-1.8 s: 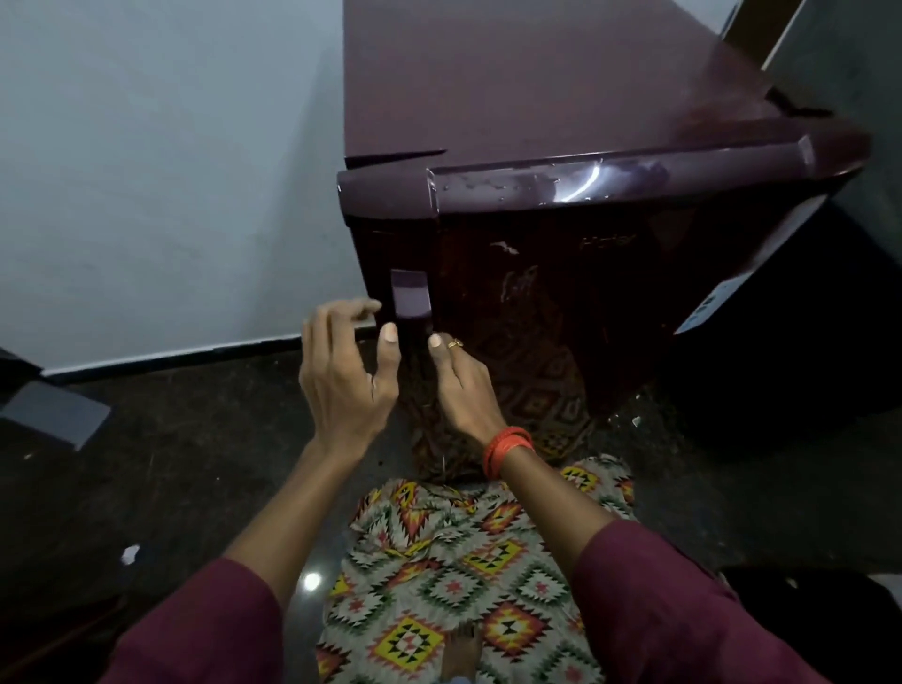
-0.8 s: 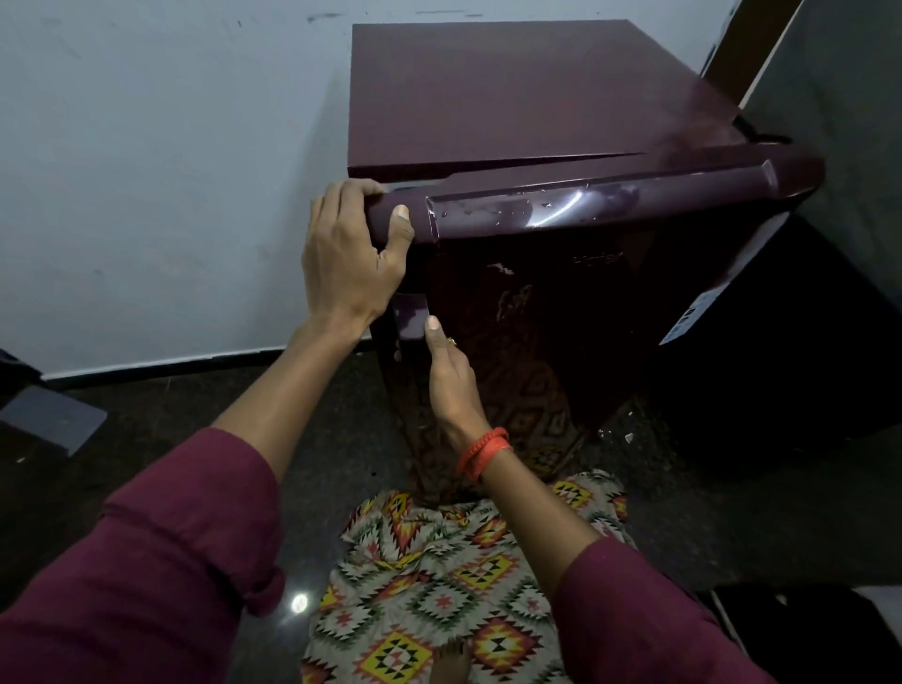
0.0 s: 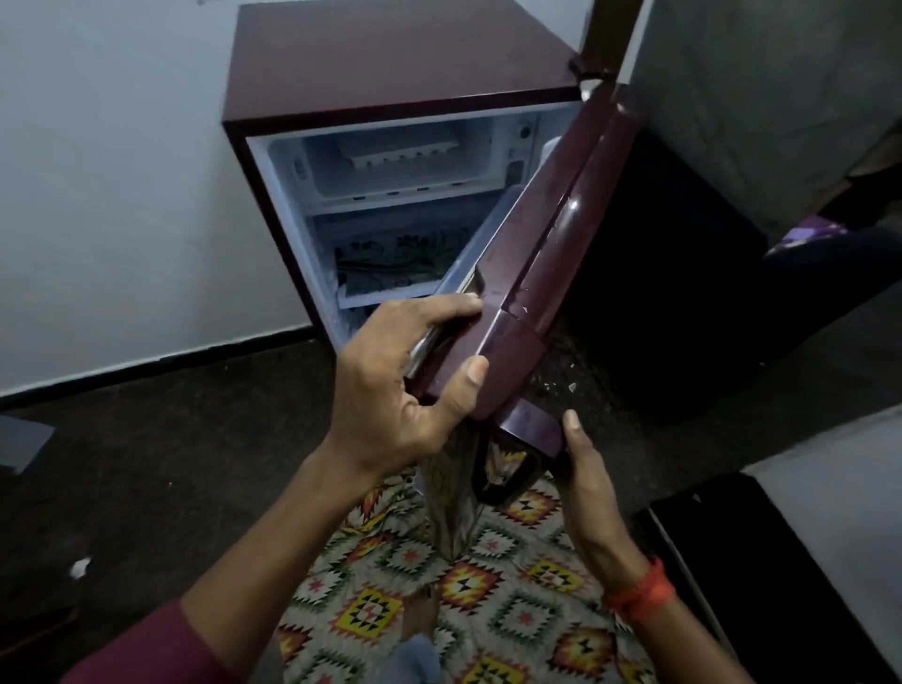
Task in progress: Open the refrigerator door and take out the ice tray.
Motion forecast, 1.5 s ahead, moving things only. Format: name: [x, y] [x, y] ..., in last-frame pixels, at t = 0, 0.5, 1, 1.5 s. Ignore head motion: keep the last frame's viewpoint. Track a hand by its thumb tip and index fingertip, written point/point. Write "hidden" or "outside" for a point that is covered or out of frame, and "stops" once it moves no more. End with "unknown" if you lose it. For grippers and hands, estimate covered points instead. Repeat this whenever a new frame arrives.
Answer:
maroon refrigerator door: [514, 296] [625, 329] [670, 346] [687, 341]
left hand: [471, 348]/[465, 305] [712, 421]/[702, 369] [739, 408]/[755, 351] [683, 400]/[711, 338]
right hand: [554, 410]/[518, 396] [815, 443]/[792, 417] outside outside

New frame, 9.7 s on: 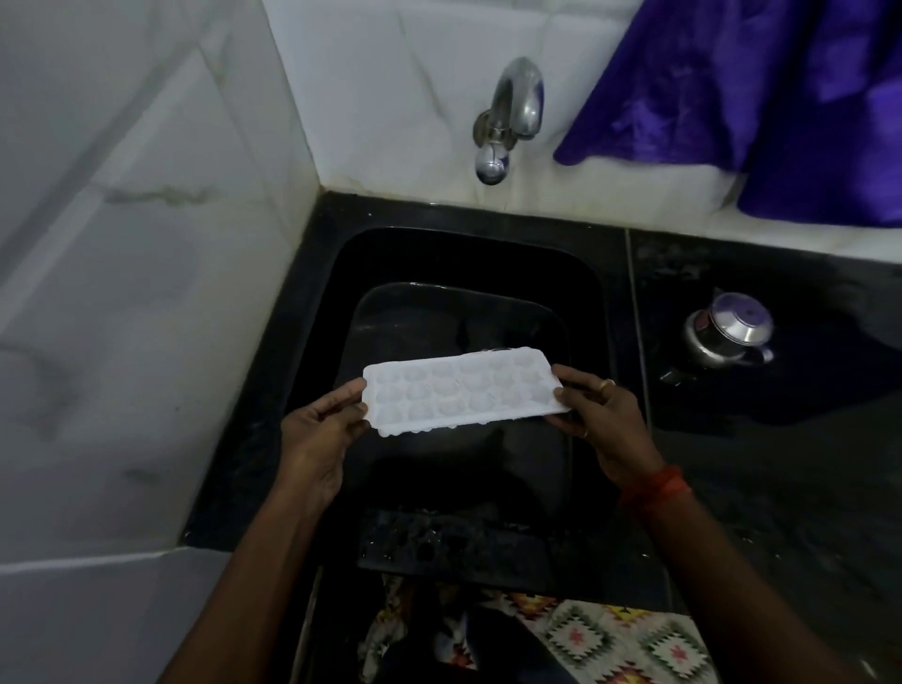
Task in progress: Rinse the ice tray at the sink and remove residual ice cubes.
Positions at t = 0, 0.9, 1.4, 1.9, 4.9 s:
white plastic ice tray: [462, 391] [508, 366] [481, 344] [457, 313] [508, 284]
left hand: [365, 411]/[364, 388] [408, 370]/[414, 368] [387, 317]/[393, 314] [369, 306]/[359, 303] [439, 259]/[449, 266]
right hand: [557, 392]/[551, 374] [578, 331]/[583, 347] [557, 311]/[567, 347] [540, 330]/[547, 312] [501, 156]/[498, 160]

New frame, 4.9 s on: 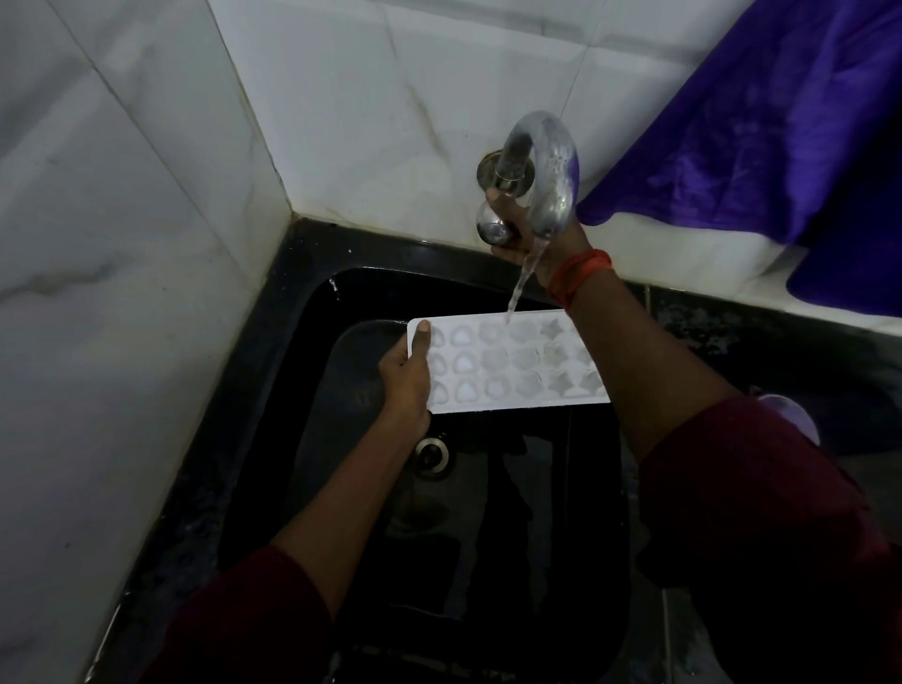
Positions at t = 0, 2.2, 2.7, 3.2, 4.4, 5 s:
white plastic ice tray: [507, 361] [428, 342] [420, 346] [409, 353] [427, 396] [443, 471]
left hand: [427, 325]/[438, 334] [340, 316]/[356, 325] [330, 321]/[346, 333] [319, 328]/[335, 342] [339, 363]/[353, 374] [333, 424]/[387, 429]

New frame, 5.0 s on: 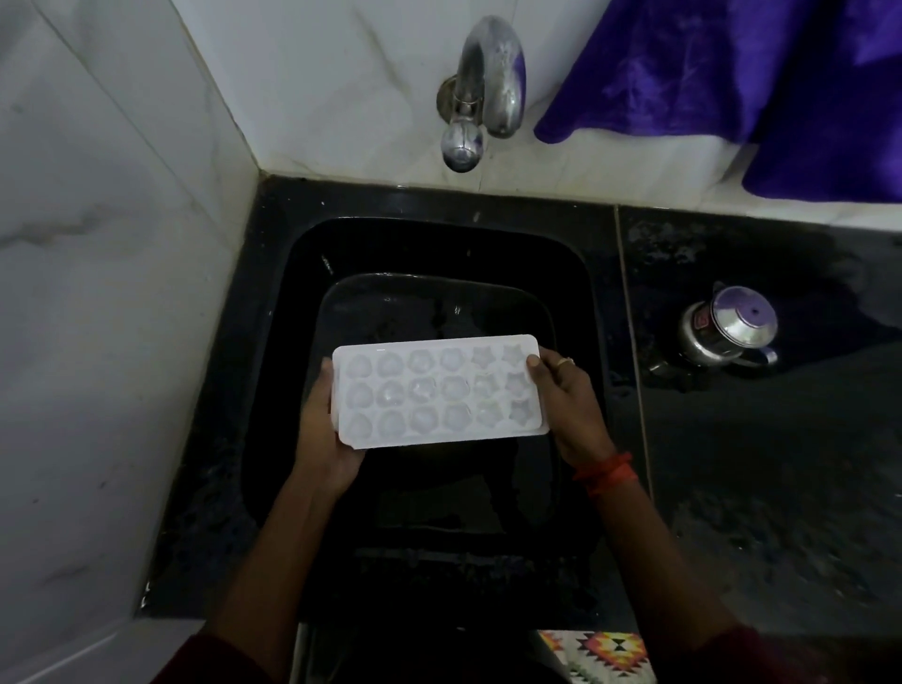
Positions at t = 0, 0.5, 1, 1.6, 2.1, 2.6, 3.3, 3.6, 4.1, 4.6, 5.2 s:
white plastic ice tray: [438, 391] [450, 413] [437, 421] [436, 428] stops
left hand: [330, 358]/[382, 359] [343, 395]/[391, 386] [336, 402]/[374, 397] [334, 409]/[370, 408] [336, 409]/[370, 408] [332, 410]/[366, 408] [331, 407]/[365, 407] [329, 407]/[365, 406] stops
right hand: [533, 360]/[523, 353] [540, 383]/[532, 374] [521, 407]/[526, 384] [515, 421]/[514, 398] [515, 420]/[515, 395] [515, 415]/[515, 397] [514, 412]/[511, 388] [507, 413]/[511, 388] [507, 413]/[510, 389] [504, 415]/[512, 392] [510, 418]/[512, 396]

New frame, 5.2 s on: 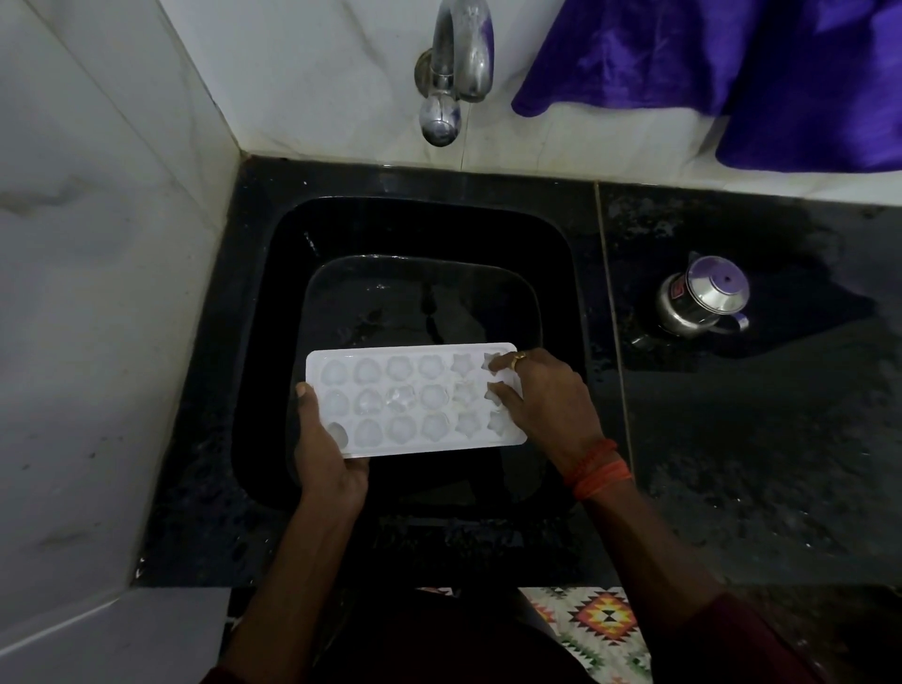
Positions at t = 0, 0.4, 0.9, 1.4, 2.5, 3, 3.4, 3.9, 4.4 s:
right hand: [492, 386]/[495, 365] [489, 388]/[494, 361] [479, 423]/[497, 396] [475, 417]/[491, 390] [473, 422]/[488, 392] stops

